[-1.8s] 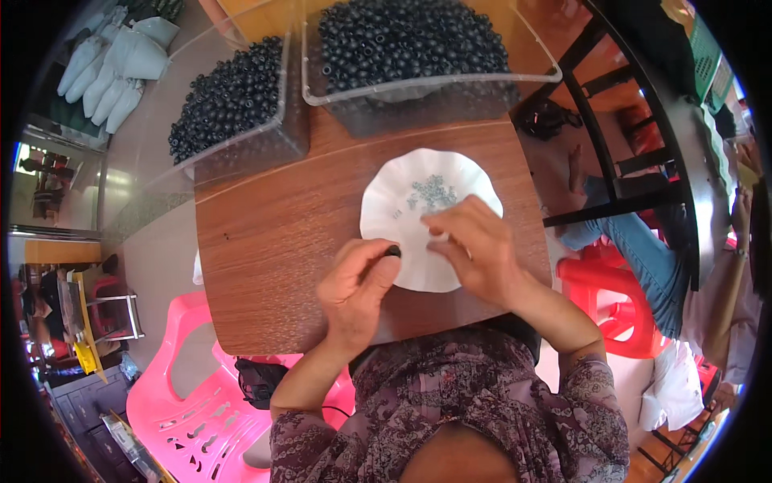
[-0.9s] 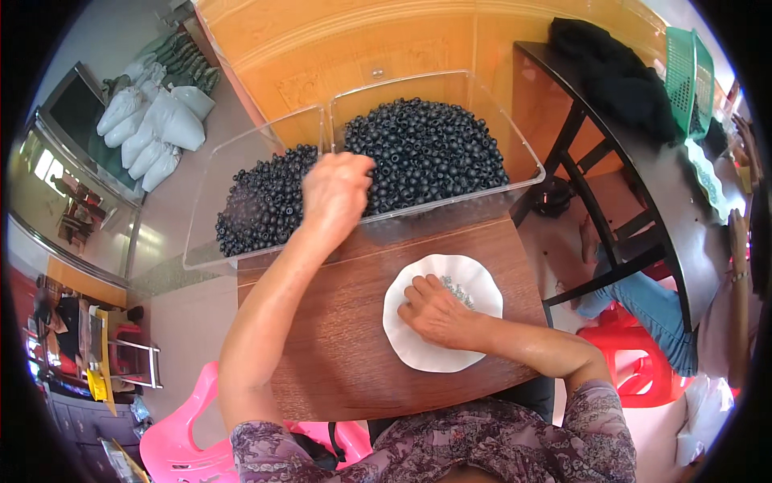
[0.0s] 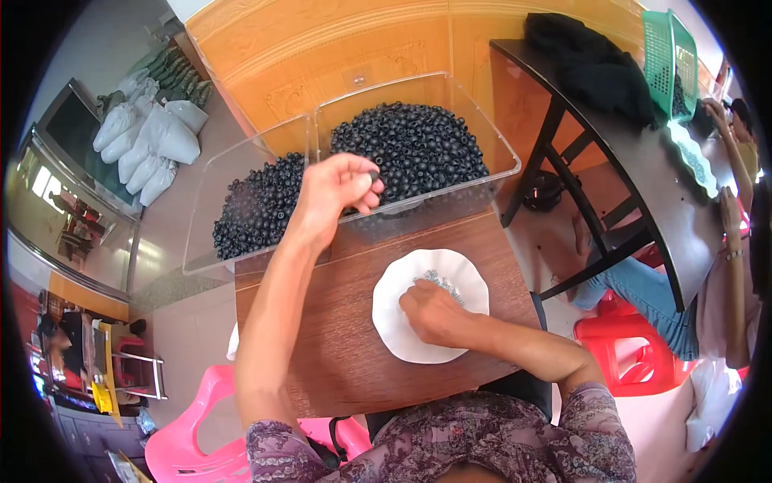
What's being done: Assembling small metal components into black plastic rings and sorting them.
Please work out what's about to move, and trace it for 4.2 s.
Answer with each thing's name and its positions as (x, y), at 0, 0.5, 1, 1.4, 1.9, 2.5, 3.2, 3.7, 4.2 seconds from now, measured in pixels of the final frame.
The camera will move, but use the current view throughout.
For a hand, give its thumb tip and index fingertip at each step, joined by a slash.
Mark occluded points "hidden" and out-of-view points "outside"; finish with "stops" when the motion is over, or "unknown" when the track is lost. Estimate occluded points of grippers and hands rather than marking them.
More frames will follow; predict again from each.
black plastic bead: (374, 176) (367, 293) (382, 315) (400, 322) (410, 327) (423, 334) (426, 314) (430, 313) hidden
left hand: (369, 179)/(374, 175) (357, 292)/(374, 286) (370, 311)/(389, 308) (390, 322)/(403, 313) (407, 331)/(411, 316) (422, 338)/(418, 324) (421, 319)/(428, 305) (424, 316)/(431, 305) unknown
right hand: (414, 315)/(413, 311) (434, 298)/(429, 295) (420, 303)/(414, 299) (430, 304)/(418, 298) (435, 328)/(431, 320) (433, 338)/(430, 328) (444, 221)/(441, 211) (402, 157)/(395, 156) (389, 162)/(389, 162)

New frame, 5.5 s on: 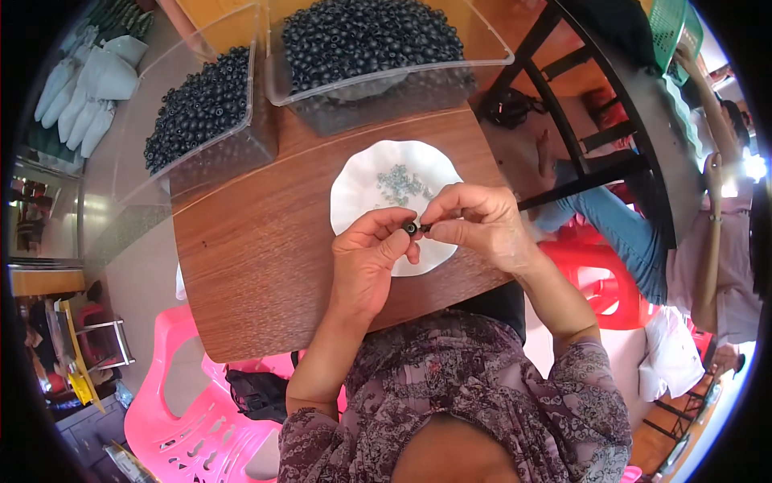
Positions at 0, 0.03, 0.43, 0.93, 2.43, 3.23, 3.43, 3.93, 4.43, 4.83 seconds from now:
black plastic bead: (410, 228) (412, 232) (418, 244) (422, 250) (426, 247) (410, 241) (406, 240) (396, 243) (219, 166) hidden
small black plastic insert: (426, 228) (428, 229) (428, 244) (428, 247) hidden hidden hidden hidden hidden hidden
left hand: (403, 229)/(408, 217) (405, 233)/(410, 220) (415, 249)/(415, 233) (420, 253)/(422, 240) (419, 248)/(422, 241) (402, 245)/(405, 238) (397, 245)/(401, 237) (394, 247)/(398, 240) (227, 171)/(212, 158) (243, 82)/(237, 65)
right hand: (434, 229)/(428, 221) (437, 231)/(431, 223) (438, 251)/(433, 239) (438, 249)/(430, 238) (437, 254)/(435, 233) (418, 251)/(419, 233) (414, 251)/(415, 232) (406, 254)/(404, 235) (386, 210)/(376, 204) (385, 216)/(379, 210)

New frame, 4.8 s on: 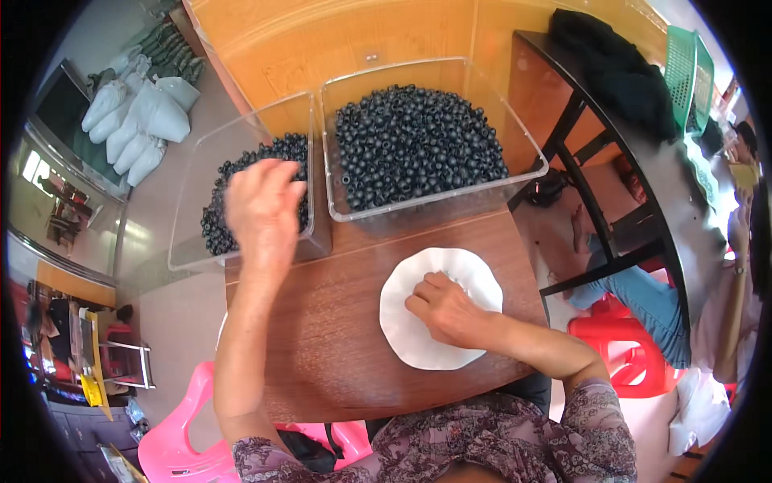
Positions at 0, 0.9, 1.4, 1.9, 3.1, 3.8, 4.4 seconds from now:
black plastic bead: hidden hidden (417, 284) (428, 313) (434, 329) stops
small metal spring: hidden hidden (451, 287) (444, 314) (443, 329) hidden hidden
left hand: (302, 186)/(297, 170) (372, 170)/(373, 160) (412, 285)/(419, 272) (428, 322)/(427, 299) (425, 332)/(432, 318) stops
right hand: (426, 313)/(422, 308) (447, 306)/(449, 300) (459, 293)/(458, 280) (452, 319)/(452, 309) (450, 334)/(453, 324) (452, 333)/(452, 327) (445, 336)/(445, 328)

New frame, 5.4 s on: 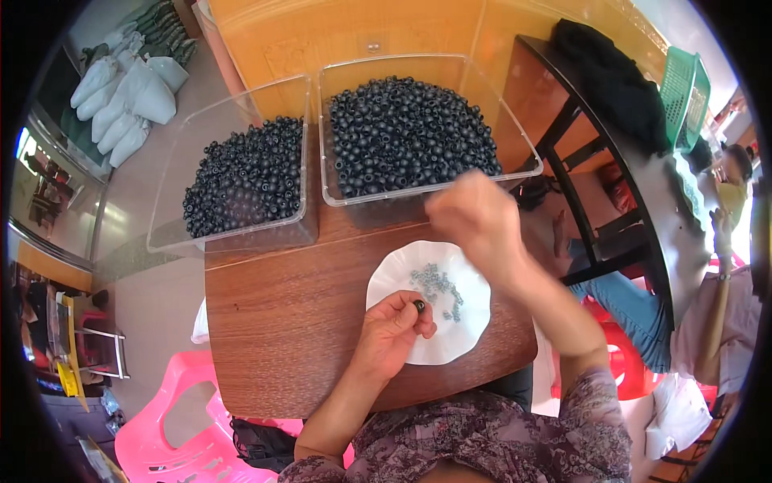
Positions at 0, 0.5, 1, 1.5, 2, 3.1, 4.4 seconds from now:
black plastic bead: (419, 305) (425, 299) (426, 294) (418, 297) (410, 306) (432, 338) (444, 342)
small black plastic insert: hidden hidden hidden (399, 151) (417, 225) (454, 334) (451, 341)
left hand: (406, 305)/(419, 301) (417, 299)/(425, 294) (417, 295)/(425, 290) (408, 297)/(416, 292) (403, 309)/(409, 299) (423, 339)/(430, 330) (435, 342)/(440, 333)
right hand: (435, 224)/(432, 213) (399, 154)/(391, 152) (396, 153)/(389, 150) (407, 149)/(402, 147) (430, 227)/(417, 218) (455, 342)/(450, 327) (456, 340)/(450, 335)

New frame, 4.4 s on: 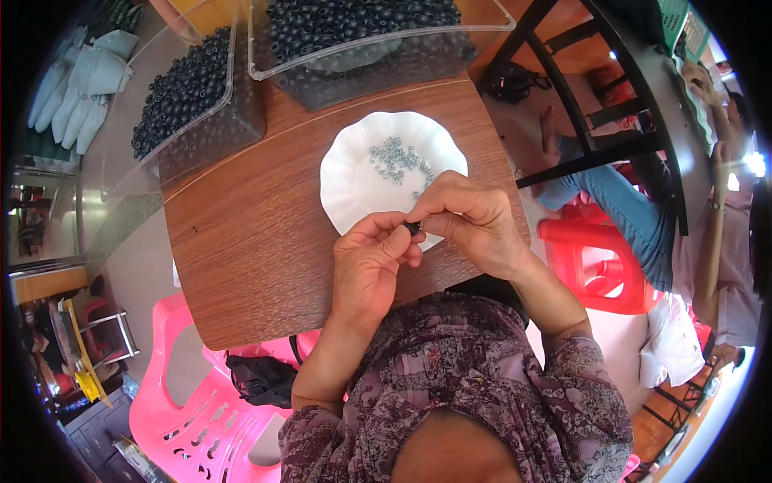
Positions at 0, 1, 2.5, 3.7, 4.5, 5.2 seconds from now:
black plastic bead: (411, 227) (406, 224) (403, 226) (388, 222) hidden hidden
left hand: (401, 229)/(407, 217) (395, 227)/(399, 217) (389, 228)/(397, 219) (375, 221)/(388, 217) (176, 115)/(155, 97) (317, 120)/(314, 103)
right hand: (426, 224)/(416, 217) (420, 234)/(418, 211) (409, 232)/(405, 213) (393, 233)/(388, 207) (391, 181)/(386, 169) (386, 185)/(391, 175)

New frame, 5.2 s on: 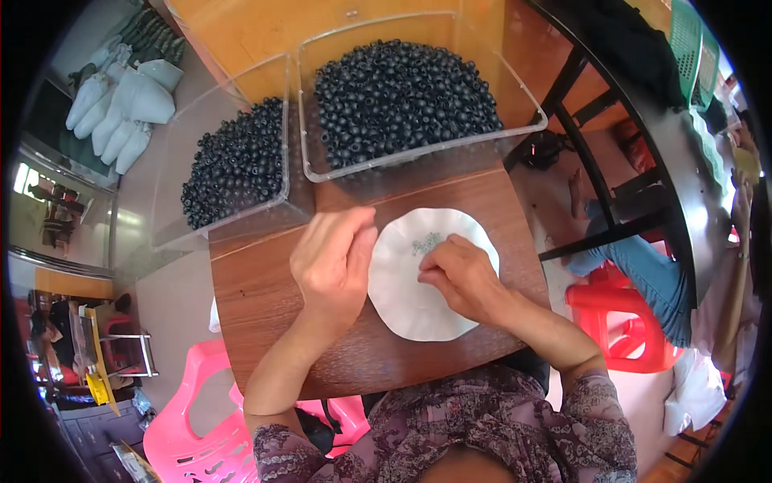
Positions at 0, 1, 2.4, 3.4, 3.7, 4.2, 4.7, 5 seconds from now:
black plastic bead: hidden (377, 204) (430, 313) (434, 308) (431, 304) (428, 289) stops
small metal spring: hidden (437, 270) (435, 311) hidden hidden hidden hidden hidden
left hand: (369, 227)/(368, 213) (368, 199)/(373, 184) (431, 320)/(420, 293) (431, 314)/(433, 296) (427, 303)/(435, 291) (425, 294)/(432, 285) stops
right hand: (426, 277)/(431, 270) (444, 275)/(440, 265) (441, 317)/(444, 306) (445, 319)/(441, 311) (451, 308)/(438, 302) (444, 101)/(435, 93) (441, 106)/(421, 103) (434, 114)/(424, 112)

